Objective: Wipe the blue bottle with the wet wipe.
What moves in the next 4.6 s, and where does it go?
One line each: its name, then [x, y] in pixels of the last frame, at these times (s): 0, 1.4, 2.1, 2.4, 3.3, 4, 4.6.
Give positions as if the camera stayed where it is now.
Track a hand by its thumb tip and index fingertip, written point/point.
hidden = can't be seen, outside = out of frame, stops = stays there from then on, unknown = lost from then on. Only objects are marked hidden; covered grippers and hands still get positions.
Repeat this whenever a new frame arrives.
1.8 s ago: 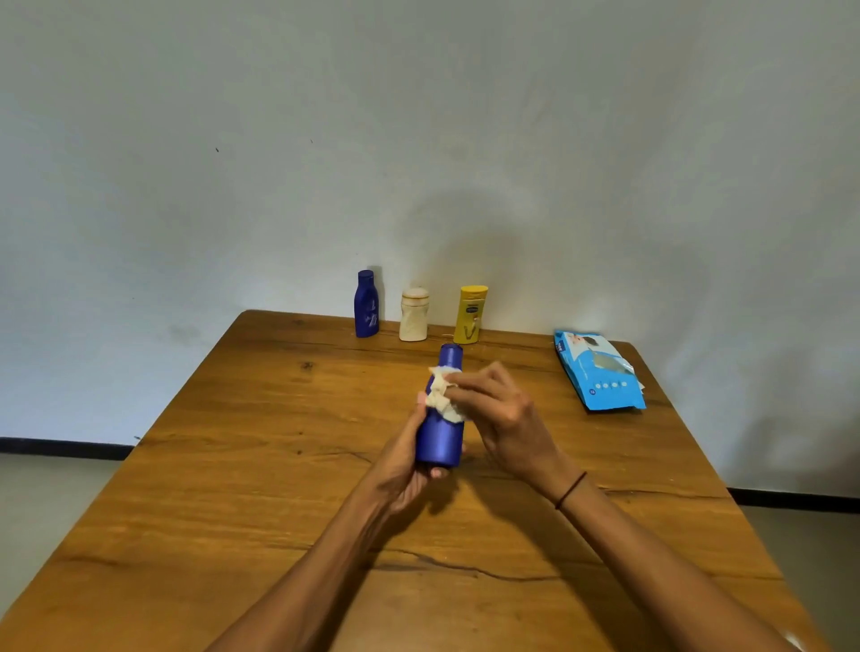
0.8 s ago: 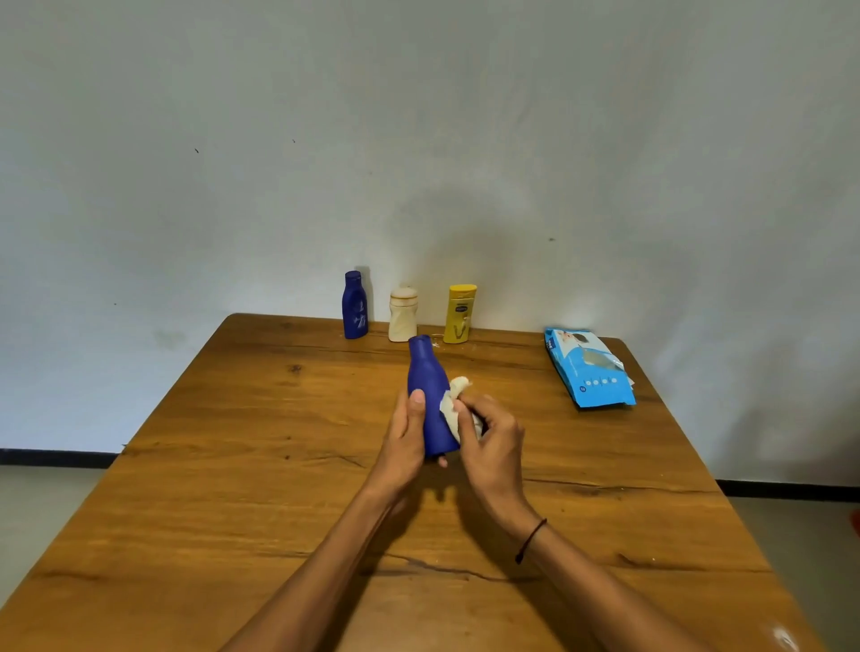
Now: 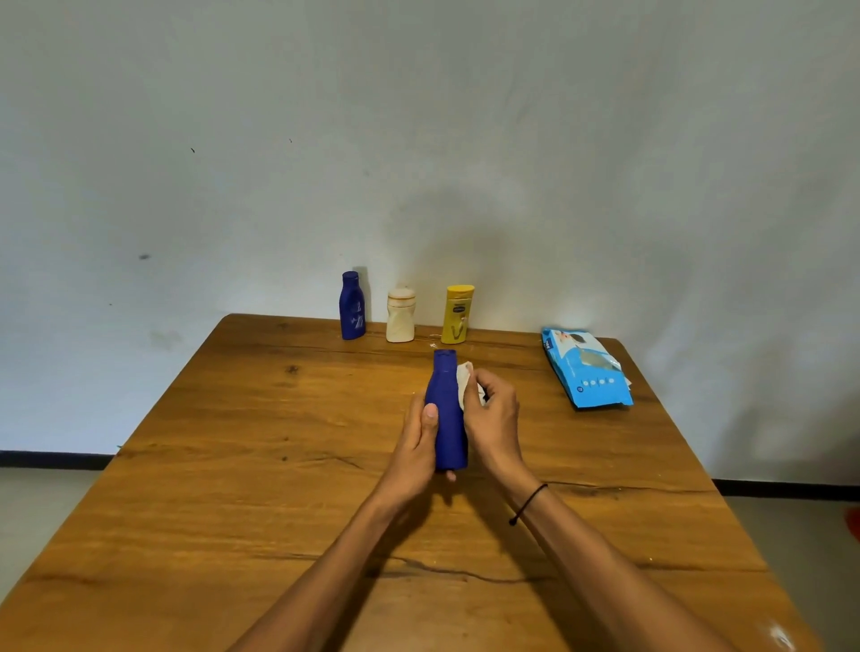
plain dark blue bottle: [446, 409] [427, 387] [445, 406] [444, 405] [420, 381] [440, 376] [448, 388]
crumpled white wet wipe: [466, 383] [461, 398] [453, 381] [460, 396] [462, 386] [491, 371] [484, 370]
left hand: [438, 402]/[446, 388] [431, 372]/[419, 372] [445, 390]/[456, 363] [426, 383]/[430, 366] [388, 375]/[389, 356] [419, 364]/[406, 373] [428, 346]/[427, 371]
right hand: [467, 371]/[454, 387] [460, 419]/[463, 390] [454, 371]/[440, 378] [458, 383]/[447, 405] [460, 378]/[453, 374] [488, 390]/[501, 354] [483, 364]/[484, 368]

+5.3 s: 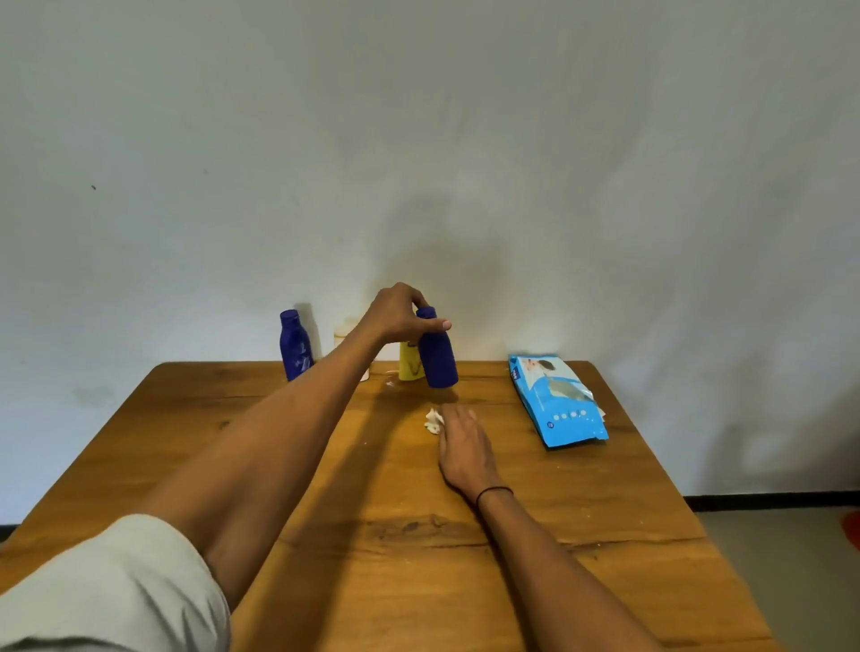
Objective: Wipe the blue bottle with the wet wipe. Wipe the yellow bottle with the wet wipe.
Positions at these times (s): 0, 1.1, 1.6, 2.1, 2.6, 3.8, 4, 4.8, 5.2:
plain dark blue bottle: [435, 351] [468, 349] stops
yellow lotion bottle: [410, 362] [410, 362] [410, 362] [417, 347] [407, 342] [374, 460] [368, 460] [371, 481] [376, 483]
crumpled white wet wipe: [434, 421] [433, 413] [432, 414] [433, 415] [447, 408] [375, 400] [375, 477] [380, 525] [372, 467]
left hand: [450, 324]/[426, 316] [482, 331]/[474, 312] [483, 335]/[469, 297] [415, 329]/[419, 314] [380, 311]/[383, 302] [363, 396]/[364, 387] [356, 400]/[357, 391] [359, 420]/[360, 412] [354, 421]/[358, 413]
right hand: [441, 427]/[437, 406] [439, 416]/[437, 395] [437, 419]/[436, 391] [439, 417]/[436, 392] [451, 413]/[454, 388] [392, 426]/[376, 394] [386, 494]/[372, 468] [392, 537]/[374, 517] [387, 478]/[376, 458]

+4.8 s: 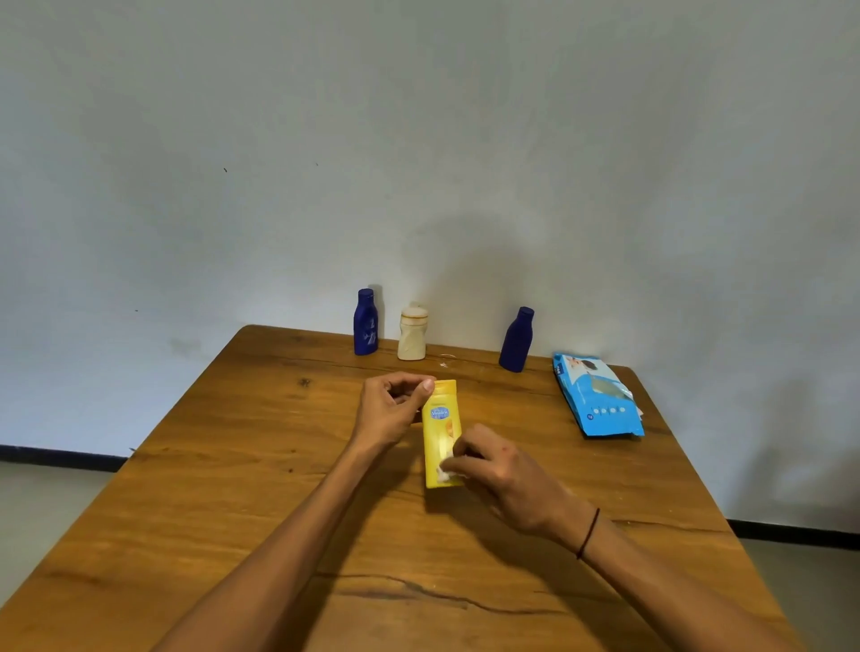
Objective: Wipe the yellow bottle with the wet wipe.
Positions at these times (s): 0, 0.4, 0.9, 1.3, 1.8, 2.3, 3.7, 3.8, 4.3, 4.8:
yellow lotion bottle: [441, 433] [446, 434] [460, 452] [449, 451] [465, 446] [456, 423] [451, 426] [451, 432] [463, 438] [458, 437]
crumpled white wet wipe: [446, 469] [444, 421] [459, 399] [449, 497] [456, 413] [486, 424] [486, 397] [471, 401] [491, 408] [493, 406]
left hand: [431, 384]/[430, 378] [428, 383]/[430, 378] [443, 396]/[444, 391] [433, 398]/[431, 393] [435, 405]/[434, 409] [415, 407]/[417, 415] [427, 435]/[425, 414] [435, 440]/[431, 416] [442, 446]/[437, 420] [430, 446]/[429, 425]
right hand: [456, 480]/[442, 462] [457, 431]/[447, 415] [460, 416]/[460, 394] [461, 508]/[446, 491] [459, 429]/[461, 408] [465, 469]/[477, 414] [487, 416]/[485, 396] [468, 420]/[468, 399] [493, 427]/[494, 404] [491, 427]/[494, 413]

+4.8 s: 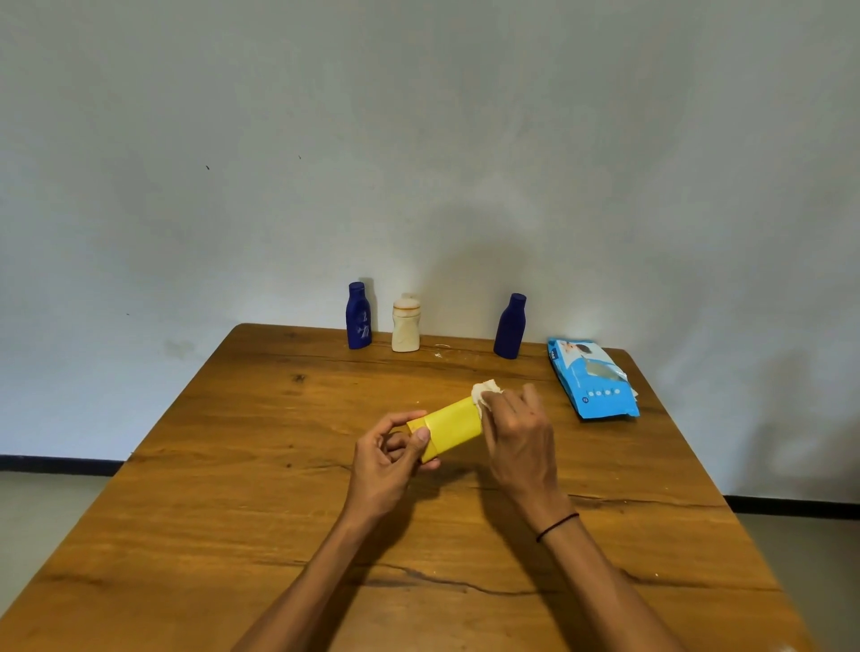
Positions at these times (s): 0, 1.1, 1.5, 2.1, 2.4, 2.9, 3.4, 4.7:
yellow lotion bottle: [450, 425] [449, 425] [454, 419] [459, 418] [469, 411] [466, 408] [465, 411] [459, 433]
crumpled white wet wipe: [485, 393] [472, 393] [486, 404] [506, 397] [446, 438] [462, 418] [477, 401] [491, 416]
left hand: [424, 435]/[422, 415] [425, 435]/[422, 415] [426, 433]/[419, 415] [426, 434]/[420, 417] [434, 433]/[428, 416] [438, 432]/[429, 418] [443, 438]/[433, 417] [438, 455]/[440, 427]
right hand: [484, 413]/[487, 399] [475, 404]/[480, 394] [477, 430]/[493, 403] [508, 402]/[514, 394] [442, 468]/[450, 461] [468, 429]/[466, 427] [481, 412]/[481, 407] [497, 406]/[492, 408]

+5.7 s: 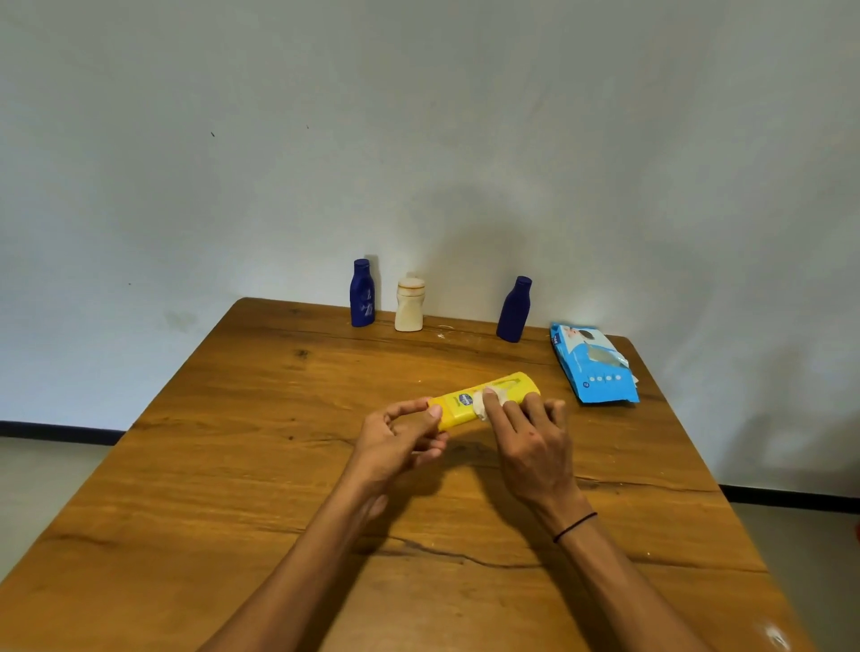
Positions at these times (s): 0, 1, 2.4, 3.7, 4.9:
yellow lotion bottle: [480, 401] [476, 393] [469, 404] [466, 400] [462, 408]
crumpled white wet wipe: [486, 402] [453, 402] [514, 380] [491, 383] [504, 388]
left hand: [437, 405]/[432, 403] [436, 416]/[436, 381] [434, 422]/[433, 387] [429, 423]/[425, 389] [428, 437]/[422, 400]
right hand: [477, 422]/[494, 386] [453, 432]/[464, 379] [517, 385]/[523, 379] [497, 398]/[500, 379] [505, 401]/[512, 398]

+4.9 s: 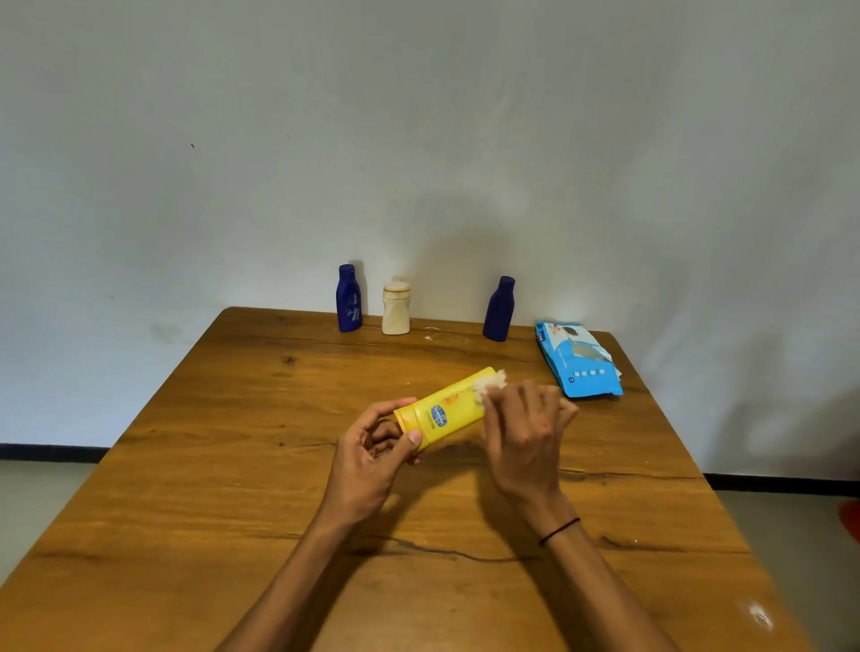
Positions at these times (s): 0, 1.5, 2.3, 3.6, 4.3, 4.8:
yellow lotion bottle: [449, 407] [453, 418] [463, 427] [440, 423] stops
crumpled white wet wipe: [489, 386] [469, 422] [485, 411] [479, 402] [489, 391] [475, 406]
left hand: [416, 437]/[409, 401] [441, 439]/[424, 378] [443, 429]/[445, 402] [407, 421]/[395, 398] [414, 424]/[414, 405] [404, 418]/[413, 406]
right hand: [490, 399]/[497, 395] [464, 422]/[472, 400] [486, 393]/[488, 359] [481, 438]/[478, 391] [488, 425]/[489, 381] [483, 448]/[481, 402]

